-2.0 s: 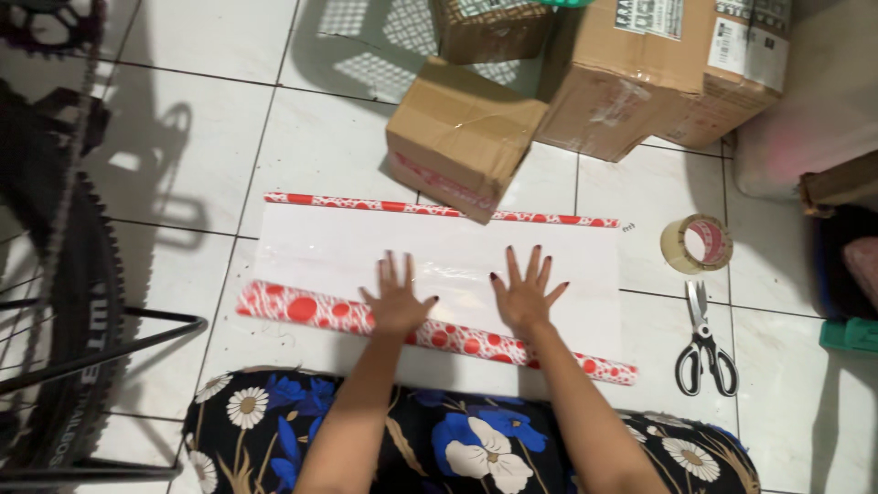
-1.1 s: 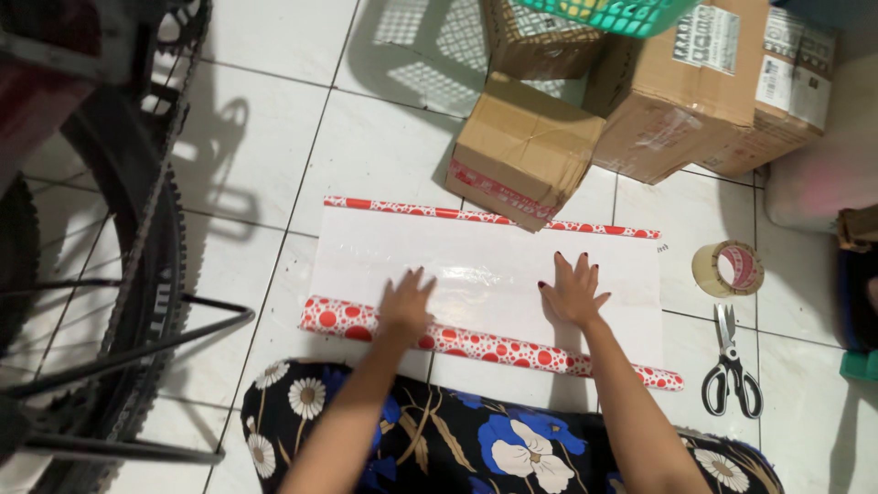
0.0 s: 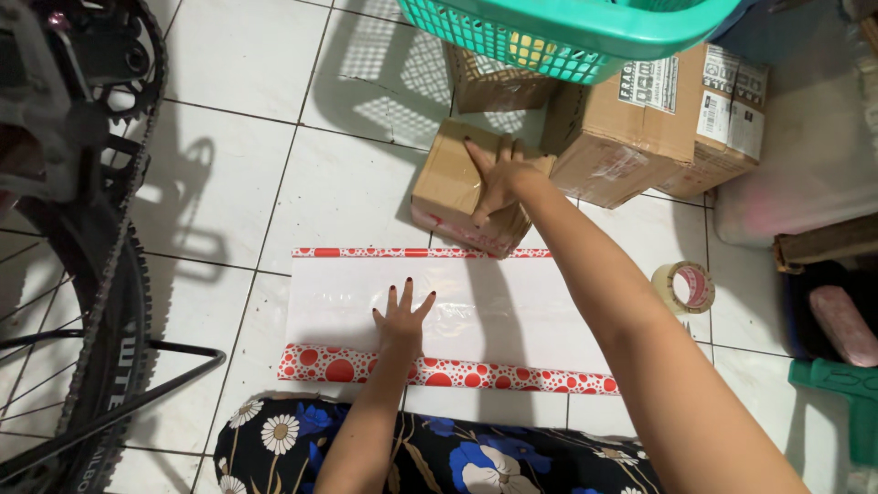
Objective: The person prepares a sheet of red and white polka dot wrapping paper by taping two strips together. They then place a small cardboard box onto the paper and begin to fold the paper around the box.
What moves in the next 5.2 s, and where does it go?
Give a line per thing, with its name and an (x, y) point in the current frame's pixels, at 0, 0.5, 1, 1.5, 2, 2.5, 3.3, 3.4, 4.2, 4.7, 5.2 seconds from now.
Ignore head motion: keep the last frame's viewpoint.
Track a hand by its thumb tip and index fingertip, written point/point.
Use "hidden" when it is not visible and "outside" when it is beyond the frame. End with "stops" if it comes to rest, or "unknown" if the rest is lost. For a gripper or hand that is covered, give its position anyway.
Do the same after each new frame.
red and white polka dot wrapping paper: (460, 313) (467, 330) (429, 334) (437, 312) (430, 306) (425, 310) (432, 293) (429, 290) (427, 321) (424, 333) (431, 341)
small taped cardboard box: (479, 188) (521, 265) (517, 308) (513, 299) (509, 304) (509, 311) (508, 310) (508, 311) (506, 310) (501, 308) (512, 315)
left hand: (416, 352)/(433, 293) (420, 355)/(432, 292) (417, 355)/(430, 287) (429, 336)/(435, 299) (420, 268)/(433, 251) (442, 266)/(430, 244) (459, 224)/(463, 222) (458, 221)/(465, 216) (412, 363)/(406, 350) (436, 368)/(415, 337) (447, 391)/(413, 329)
right hand: (479, 228)/(469, 142) (540, 327)/(497, 225) (543, 359)/(497, 265) (532, 364)/(491, 268) (527, 369)/(489, 269) (529, 374)/(491, 274) (528, 372)/(491, 276) (528, 373)/(490, 277) (552, 364)/(564, 332) (576, 360)/(572, 320) (559, 334)/(567, 291)

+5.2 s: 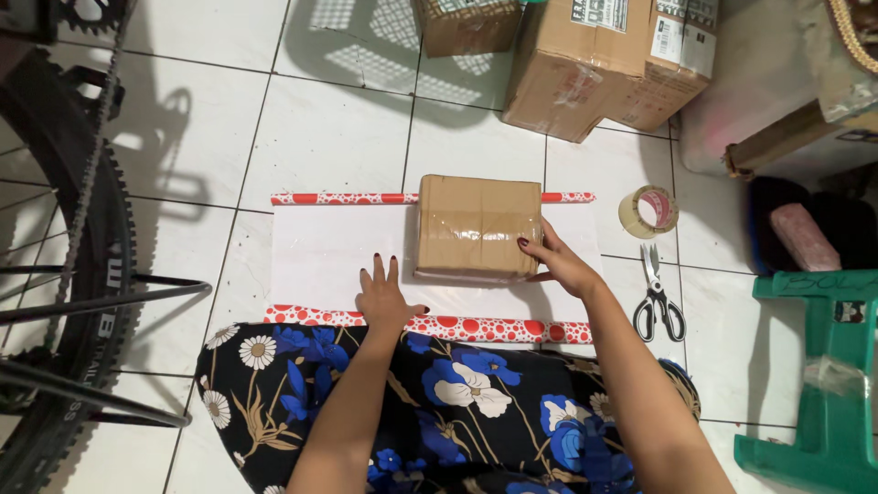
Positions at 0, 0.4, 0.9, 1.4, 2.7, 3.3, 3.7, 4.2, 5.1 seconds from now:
red and white polka dot wrapping paper: (409, 269) (406, 266) (416, 249) (439, 272) (447, 269) (476, 251) (466, 265) (452, 325) (453, 314)
small taped cardboard box: (479, 229) (471, 233) (484, 213) (509, 219) (509, 219) (509, 219) (509, 219) (509, 219) (512, 234)
left hand: (425, 314)/(392, 258) (426, 307)/(392, 254) (429, 275)/(403, 230) (449, 298)/(423, 288) (410, 282)/(426, 244) (401, 200)/(404, 186) (342, 202)/(367, 183) (347, 451)/(359, 413) (471, 433)/(503, 384)
right hand: (522, 245)/(532, 213) (520, 250)/(528, 219) (549, 235)/(542, 222) (542, 344)/(538, 312) (627, 326)/(632, 294) (713, 256)/(710, 242) (701, 306)/(684, 294) (629, 445)/(605, 435) (511, 291)/(497, 193)

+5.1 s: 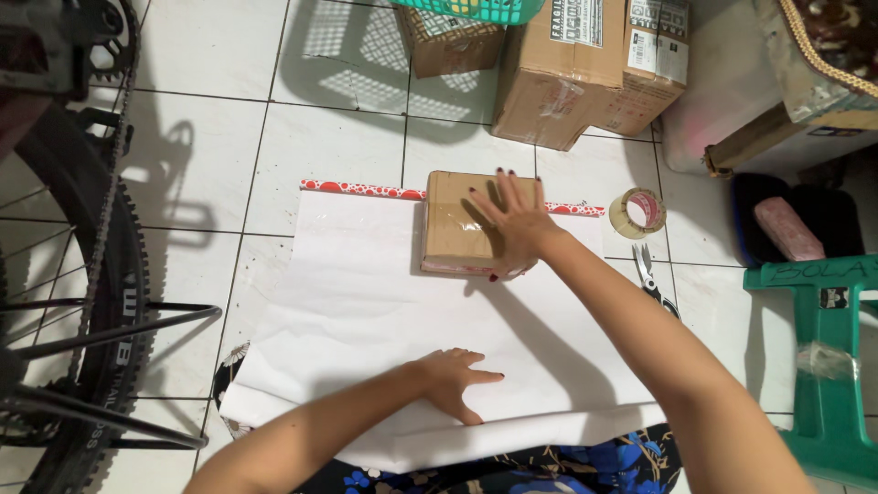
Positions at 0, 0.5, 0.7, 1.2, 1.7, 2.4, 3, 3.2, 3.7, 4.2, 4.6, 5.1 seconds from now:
red and white polka dot wrapping paper: (446, 313) (440, 308) (440, 305) (422, 312) (419, 306) (421, 301) (423, 270) (420, 258) (406, 234) (413, 242) (404, 260) (428, 254)
small taped cardboard box: (480, 224) (480, 225) (479, 223) (476, 259) (466, 261) (463, 257) (471, 208) (473, 206) (461, 206) (467, 210) (473, 212) (480, 230)
left hand: (473, 426)/(501, 376) (482, 424)/(497, 360) (486, 414)/(496, 356) (500, 404)/(502, 344) (490, 354)/(464, 351) (407, 258)/(412, 261) (449, 238)/(419, 197) (445, 228)/(407, 168) (504, 205)/(486, 164) (512, 198)/(490, 165) (485, 269)/(464, 217) (491, 318)/(489, 242)
right hand: (498, 285)/(475, 193) (495, 277)/(457, 192) (490, 275)/(456, 192) (467, 271)/(503, 201) (469, 256)/(504, 234) (499, 264)/(512, 252) (491, 252)/(499, 222) (492, 244)/(508, 220) (492, 254)/(506, 221) (525, 235)/(540, 212) (592, 286)/(600, 284) (566, 235)/(564, 235)

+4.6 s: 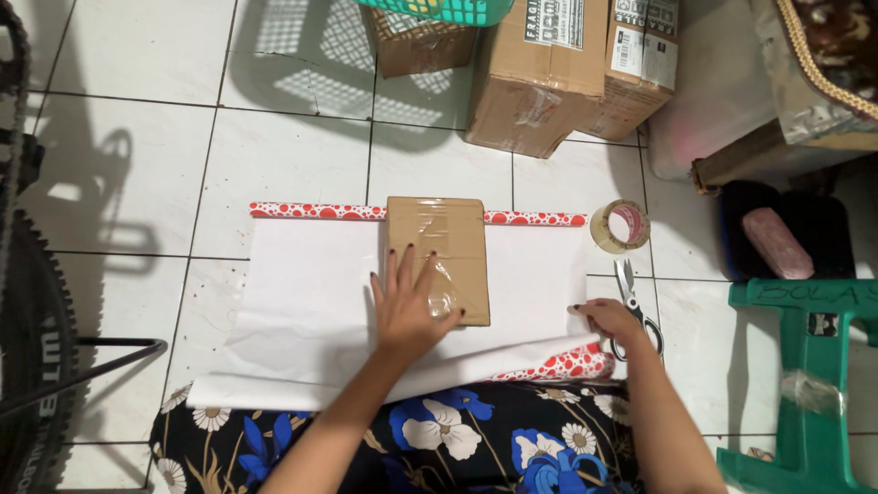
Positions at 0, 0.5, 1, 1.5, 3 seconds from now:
red and white polka dot wrapping paper: (368, 302) (375, 332) (368, 329) (376, 294) (398, 352)
small taped cardboard box: (436, 261) (445, 277) (441, 278) (441, 271) (458, 286)
left hand: (456, 316)/(431, 257) (462, 370)/(458, 286) (373, 288)/(350, 256) (281, 290)/(269, 290) (398, 381)/(386, 349)
right hand: (576, 312)/(585, 308) (545, 274)/(543, 272) (471, 278)/(495, 267) (456, 292)/(496, 259) (592, 358)/(603, 330)

